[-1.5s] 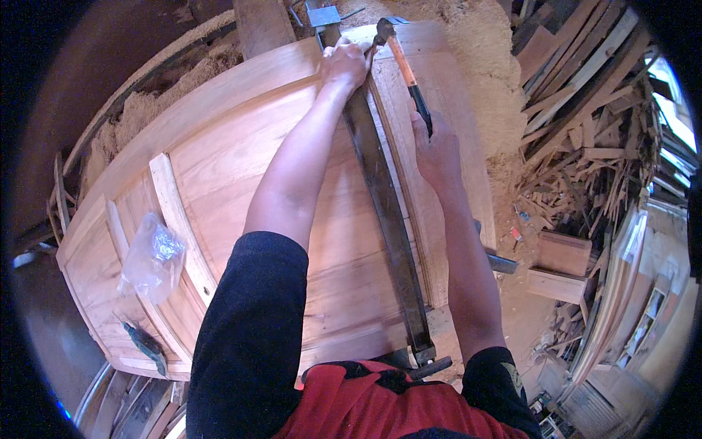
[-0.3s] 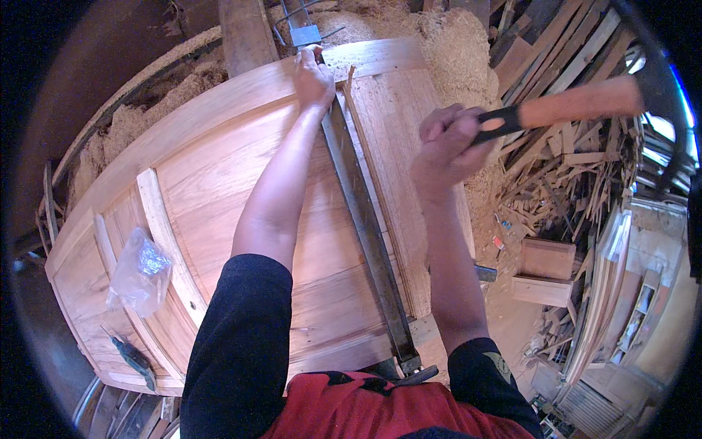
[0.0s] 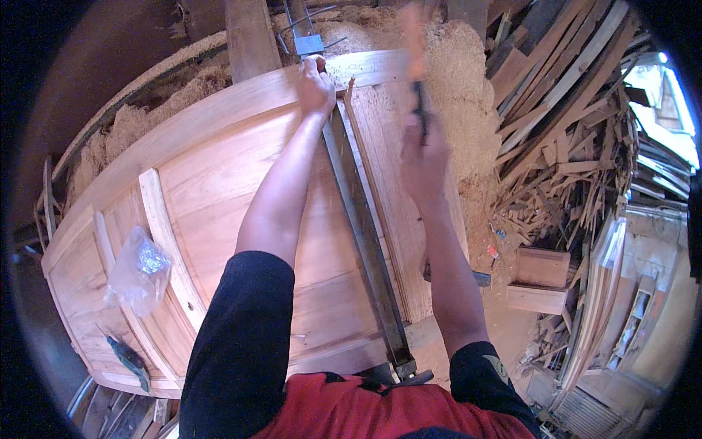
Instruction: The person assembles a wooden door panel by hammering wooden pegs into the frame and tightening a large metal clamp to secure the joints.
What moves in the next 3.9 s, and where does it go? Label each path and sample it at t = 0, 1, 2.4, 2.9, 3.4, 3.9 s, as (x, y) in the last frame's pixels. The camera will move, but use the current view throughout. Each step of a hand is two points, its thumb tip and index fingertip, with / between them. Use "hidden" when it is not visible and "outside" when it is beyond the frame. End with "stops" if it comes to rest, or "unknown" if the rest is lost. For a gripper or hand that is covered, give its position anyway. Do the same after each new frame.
claw hammer with orange and black handle: (416, 60) (439, 199) (423, 338) (439, 288) (435, 116) (435, 79)
small dark peg: (321, 65) (323, 63) (345, 120) (380, 64) (387, 66) (385, 68)
left hand: (319, 72)/(320, 63) (326, 67)/(323, 60) (358, 125)/(352, 118) (387, 62)/(383, 59) (395, 65)/(390, 59) (389, 67)/(382, 59)
right hand: (410, 128)/(415, 125) (416, 250)/(420, 245) (408, 370)/(406, 367) (427, 322)/(427, 318) (438, 164)/(438, 162) (442, 125)/(445, 127)

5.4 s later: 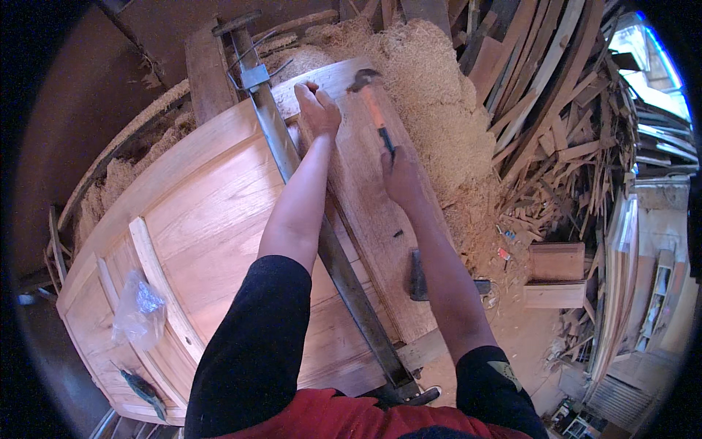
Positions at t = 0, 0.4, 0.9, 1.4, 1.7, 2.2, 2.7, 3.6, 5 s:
claw hammer with orange and black handle: (376, 112) (377, 109) (326, 364) stops
heavy square-headed mallet: (422, 280) (422, 280) (422, 280) (458, 266) (399, 307) (274, 348) (285, 376) stops
long metal bar clamp: (328, 244) (328, 244) (328, 244) (328, 244) (328, 244) (324, 250) (296, 259) (313, 275) (396, 364)
left hand: (319, 92)/(315, 90) (317, 88)/(314, 87) (380, 127)/(374, 113) (443, 270)/(458, 254) (398, 309)/(401, 282) (278, 353)/(279, 335) (368, 377)/(370, 366) (397, 345)/(395, 338) (445, 336)/(447, 329)
right hand: (385, 140)/(395, 141) (389, 150)/(397, 157) (354, 390)/(361, 377) (386, 398)/(392, 391) (406, 411)/(401, 409) (366, 389)/(370, 382) (351, 386)/(346, 380) (420, 355)/(421, 349) (416, 360)/(416, 355)

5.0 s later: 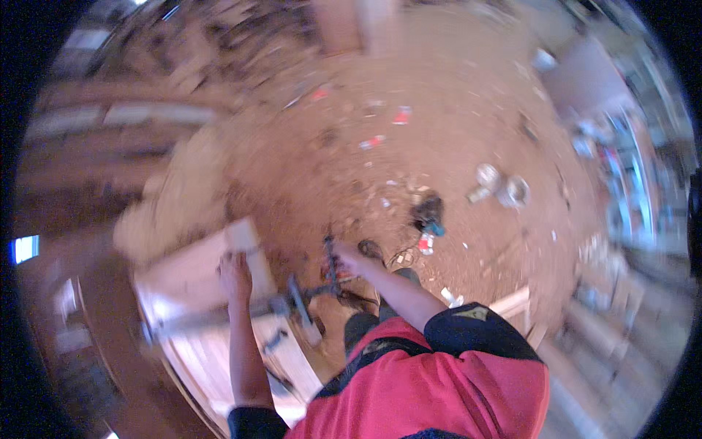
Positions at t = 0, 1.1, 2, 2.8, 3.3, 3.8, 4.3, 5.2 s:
long metal bar clamp: (252, 311) (209, 318) (232, 307) (200, 328) (193, 338) (187, 360) (227, 396) outside
thin tapered wooden strip: hidden hidden (166, 333) (162, 347) (216, 359) (212, 363) stops
left hand: (243, 262)/(241, 257) (208, 361)/(208, 364) (168, 333)/(168, 333) (164, 357)/(164, 356) (221, 368)/(223, 368) (190, 327)/(198, 320) (232, 382)/(236, 369) outside/(334, 433)
right hand: (331, 252)/(327, 249) (351, 274)/(345, 261) (378, 257)/(381, 255) (353, 293)/(356, 277) (345, 304)/(350, 294) (332, 317)/(338, 297) (381, 271)/(381, 261) (400, 290)/(389, 282)

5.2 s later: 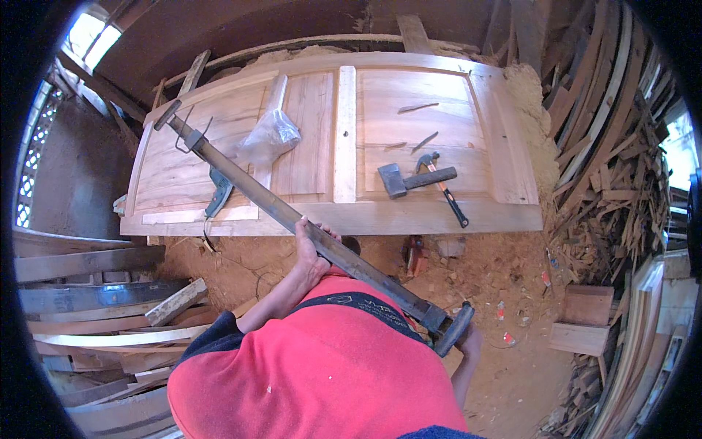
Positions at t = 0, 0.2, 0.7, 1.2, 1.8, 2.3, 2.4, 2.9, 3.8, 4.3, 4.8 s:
long metal bar clamp: (298, 223) (283, 193) (297, 131) (306, 119) (300, 152) (297, 180) (296, 181) (296, 186) (296, 207) (297, 197) (297, 196)
left hand: (304, 217)/(319, 224) (291, 189)/(305, 198) (306, 130)/(312, 140) (317, 114)/(320, 123) (314, 127)/(318, 138) (263, 179)/(266, 179) (256, 202)/(259, 201) (282, 252)/(280, 246) (325, 290)/(333, 284) (304, 286)/(324, 279) (279, 287)/(299, 277)
right hand: (453, 334)/(460, 325) (438, 315)/(434, 311) (355, 312)/(361, 312) (307, 271)/(315, 274) (303, 293)/(311, 290) (297, 280)/(303, 278) (297, 277)/(303, 276) (293, 282)/(303, 279) (422, 331)/(425, 327) (435, 340)/(439, 336) (431, 336)/(434, 332)

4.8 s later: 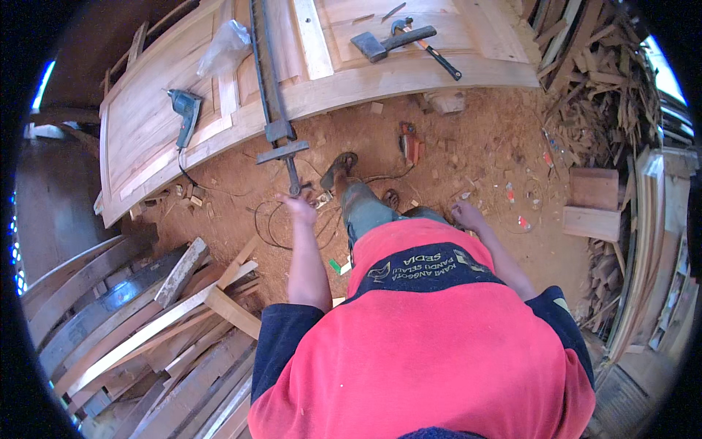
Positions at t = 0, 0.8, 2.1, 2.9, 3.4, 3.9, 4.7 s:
long metal bar clamp: (269, 88) (263, 60) (259, 29) (265, 34) (261, 28) (261, 25) (264, 21)
left hand: (273, 195)/(293, 181) (192, 202)/(195, 196) (278, 77)/(255, 76) (281, 83)/(255, 78) (277, 76)/(254, 74) (276, 69)/(255, 70) (276, 61)/(255, 61)
right hand: (452, 211)/(453, 208) (417, 93)/(415, 90) outside outside outside outside outside

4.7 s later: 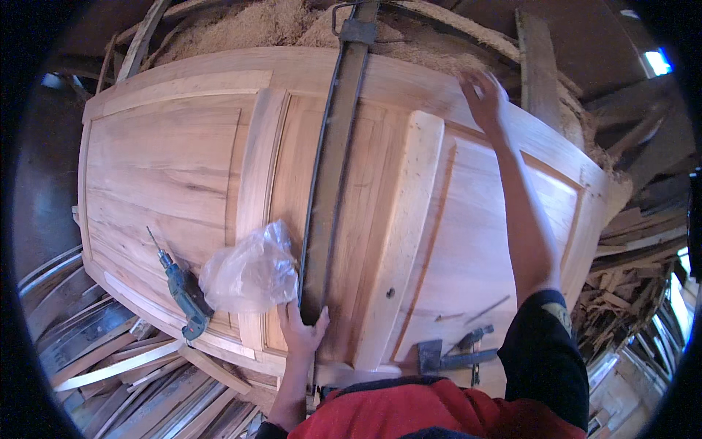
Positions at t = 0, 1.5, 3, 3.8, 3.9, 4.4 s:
long metal bar clamp: (328, 187) (320, 371) (316, 311) stops
thin dark wooden strip: (487, 309) (385, 397) (271, 357) (287, 349) (287, 350) (291, 336)
left hand: (322, 310)/(294, 291) (314, 417)/(301, 403) (263, 370)/(274, 363) (281, 355)/(294, 353) stops
right hand: (460, 84)/(463, 76) (390, 393)/(388, 385) (273, 351)/(270, 346) (294, 342)/(296, 333) (294, 343)/(296, 334) (295, 330)/(297, 323)

